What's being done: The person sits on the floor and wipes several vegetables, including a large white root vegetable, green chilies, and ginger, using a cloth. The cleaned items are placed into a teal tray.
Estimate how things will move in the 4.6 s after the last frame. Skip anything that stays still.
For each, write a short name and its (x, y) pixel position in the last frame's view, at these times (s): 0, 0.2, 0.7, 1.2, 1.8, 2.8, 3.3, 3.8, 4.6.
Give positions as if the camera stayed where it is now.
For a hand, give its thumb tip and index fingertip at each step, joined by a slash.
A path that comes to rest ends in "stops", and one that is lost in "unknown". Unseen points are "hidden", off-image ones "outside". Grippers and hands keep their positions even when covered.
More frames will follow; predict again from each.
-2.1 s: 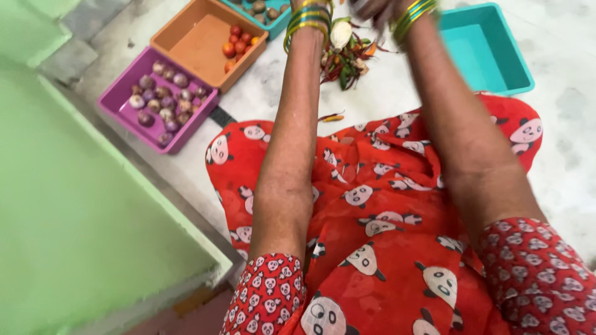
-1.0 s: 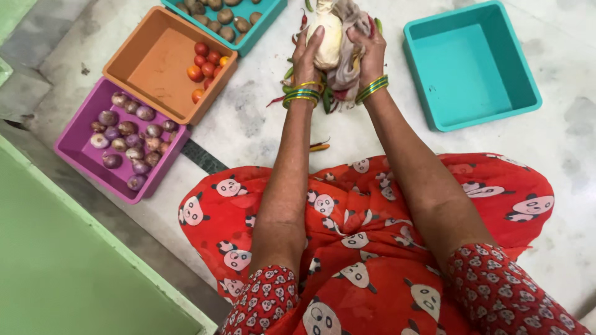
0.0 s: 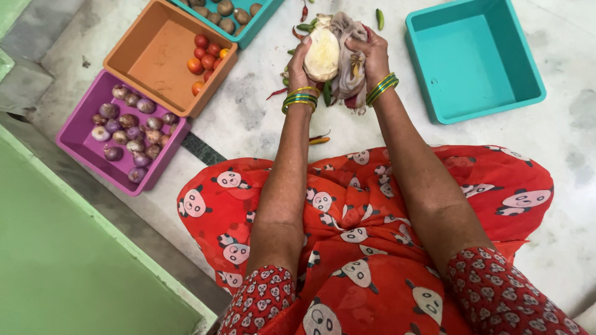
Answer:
pale white cabbage: (321, 53) (320, 56) (325, 54) (325, 52) (331, 55) (321, 59) (306, 51) (272, 36) (272, 37)
grey and pink cloth: (350, 63) (351, 67) (349, 67) (355, 66) (353, 71) (345, 76) (330, 68) (301, 57) (302, 53)
left hand: (304, 40)/(315, 36) (299, 44)/(311, 36) (316, 46)/(317, 40) (313, 45)/(316, 39) (333, 51)/(321, 44) (304, 50)/(311, 44) (282, 39)/(294, 35) (259, 28)/(252, 16) (262, 33)/(255, 16)
right hand: (348, 42)/(348, 26) (352, 44)/(351, 29) (348, 49)/(352, 32) (362, 47)/(358, 36) (357, 48)/(355, 34) (348, 57)/(344, 39) (331, 40)/(324, 24) (301, 29)/(296, 3) (300, 20)/outside

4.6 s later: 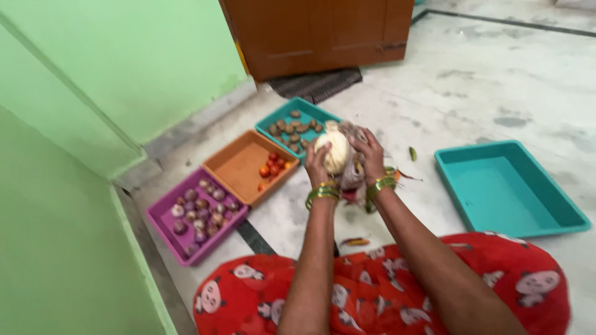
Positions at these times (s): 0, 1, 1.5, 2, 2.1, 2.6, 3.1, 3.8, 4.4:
pale white cabbage: (332, 151) (337, 161) (334, 162) (338, 166) (335, 165) (325, 157) (324, 152) (334, 153) (334, 159)
grey and pink cloth: (352, 163) (360, 174) (358, 175) (358, 177) (355, 179) (350, 179) (352, 177) (355, 177) (358, 180)
left hand: (326, 147)/(322, 139) (321, 151)/(327, 146) (314, 154)/(318, 150) (329, 150)/(327, 149) (323, 150)/(323, 150) (306, 147)/(308, 145) (301, 149)/(306, 142) (316, 149)/(316, 150) (313, 151)/(319, 144)
right hand: (352, 142)/(353, 128) (355, 147)/(351, 140) (353, 150)/(351, 140) (351, 150)/(351, 140) (350, 152)/(350, 141) (346, 156)/(348, 145) (350, 155)/(353, 144) (358, 153)/(359, 144) (357, 158)/(356, 147)

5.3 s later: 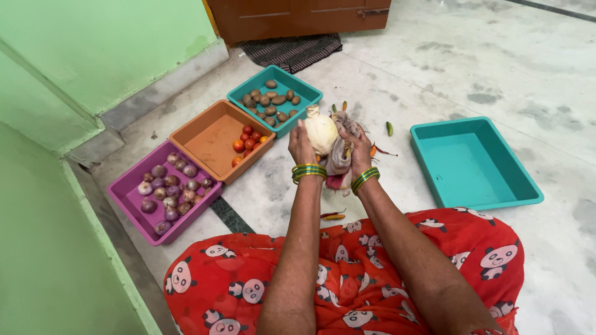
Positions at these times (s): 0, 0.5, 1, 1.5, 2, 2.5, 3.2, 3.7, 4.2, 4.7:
pale white cabbage: (320, 132) (319, 132) (321, 128) (320, 122) (321, 124) (320, 125) (322, 120) (320, 124) (318, 127) (322, 134)
left hand: (299, 121)/(306, 121) (320, 129)/(308, 121) (317, 122)/(310, 114) (323, 120)/(314, 109) (315, 122)/(309, 111) (305, 121)/(307, 113) (304, 115)/(307, 110) (318, 124)/(309, 111) (306, 124)/(310, 113) (308, 127)/(313, 116)
right hand: (343, 131)/(346, 120) (342, 131)/(346, 119) (345, 125)/(348, 116) (342, 125)/(346, 113) (347, 119)/(345, 110) (342, 123)/(343, 112) (345, 123)/(347, 112) (343, 124)/(345, 112) (342, 125)/(343, 111) (343, 122)/(343, 108)

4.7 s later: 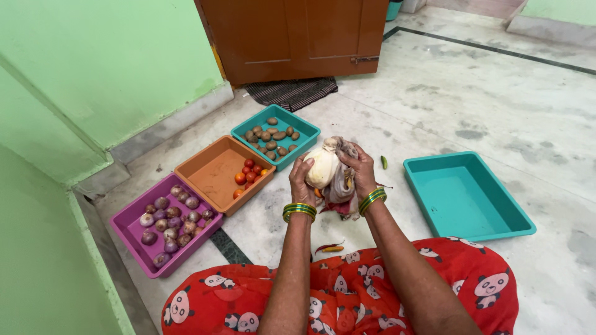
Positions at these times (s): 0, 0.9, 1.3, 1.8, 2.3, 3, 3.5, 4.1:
pale white cabbage: (321, 167) (319, 173) (319, 170) (324, 159) (324, 158) (323, 155) (333, 150) (360, 148)
grey and pink cloth: (342, 181) (345, 186) (344, 184) (343, 181) (343, 183) (345, 178) (355, 182) (385, 194)
left hand: (309, 160)/(313, 150) (300, 160)/(311, 158) (298, 157)/(308, 154) (308, 155)/(309, 145) (307, 151)/(308, 148) (315, 154)/(305, 144) (324, 151)/(314, 145) (340, 145)/(349, 135)
right hand: (341, 155)/(340, 142) (337, 160)/(334, 147) (338, 158)/(336, 146) (342, 154)/(342, 143) (345, 156)/(344, 145) (349, 158)/(351, 148) (356, 165)/(363, 155) (393, 177)/(394, 159)

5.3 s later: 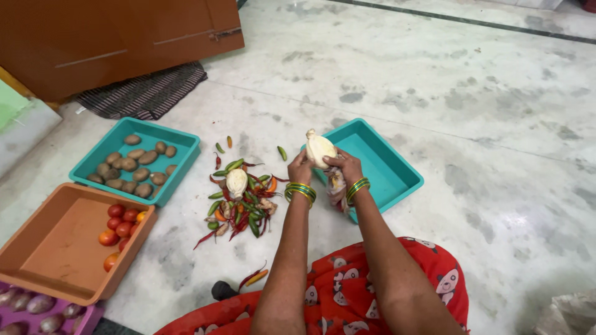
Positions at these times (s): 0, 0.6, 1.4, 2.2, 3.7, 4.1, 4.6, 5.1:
pale white cabbage: (320, 151) (328, 163) (326, 162) hidden (320, 158) stops
pale white cabbage: (237, 182) (237, 182) (237, 182) (237, 182) (234, 174) (233, 163) (221, 159) (209, 189)
grey and pink cloth: (337, 187) (341, 191) (341, 185) (316, 180) (276, 187) (274, 185) (252, 185) (244, 208)
left hand: (313, 160)/(307, 147) (330, 163)/(323, 163) (321, 161)/(319, 161) (261, 175)/(258, 171) (237, 179)/(224, 169) (237, 168)/(222, 154) (215, 172)/(203, 143) (203, 197)/(204, 160)
right hand: (326, 157)/(329, 148) (329, 170)/(337, 157) (332, 167)/(339, 149) (309, 163)/(302, 151) (272, 172)/(265, 162) (278, 166)/(268, 151) (252, 165)/(258, 138) (242, 179)/(243, 152)

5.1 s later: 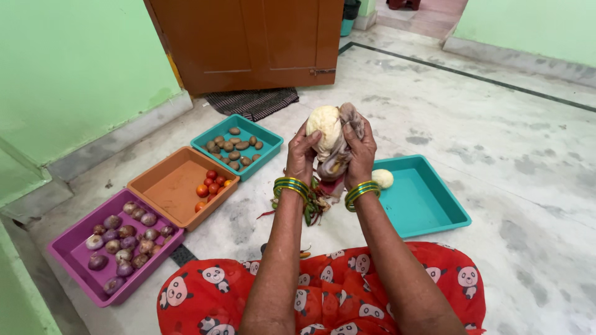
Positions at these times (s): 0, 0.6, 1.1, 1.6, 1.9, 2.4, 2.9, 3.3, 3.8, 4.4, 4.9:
pale white cabbage: (323, 129) (325, 137) (325, 141) (324, 145) (320, 141) (320, 141) (316, 139) (318, 141) (320, 142) (324, 142) (324, 146)
grey and pink cloth: (340, 151) (344, 155) (343, 159) (342, 158) (341, 157) (340, 160) (338, 163) (337, 163) (340, 163) stops
left hand: (318, 133)/(321, 116) (307, 134)/(317, 122) (318, 141)/(320, 126) (310, 138)/(313, 126) (300, 131)/(309, 120) (308, 132)/(310, 121) (294, 131)/(303, 122) (309, 135)/(306, 123) (301, 133)/(310, 124) (301, 132)/(313, 127) (311, 138)/(314, 127)
right hand: (347, 127)/(350, 112) (352, 128)/(357, 115) (350, 131)/(353, 120) (348, 131)/(351, 121) (346, 132)/(351, 120) (342, 137)/(351, 124) (337, 145)/(347, 131) (341, 142)/(349, 129) (343, 138)/(349, 125) stops

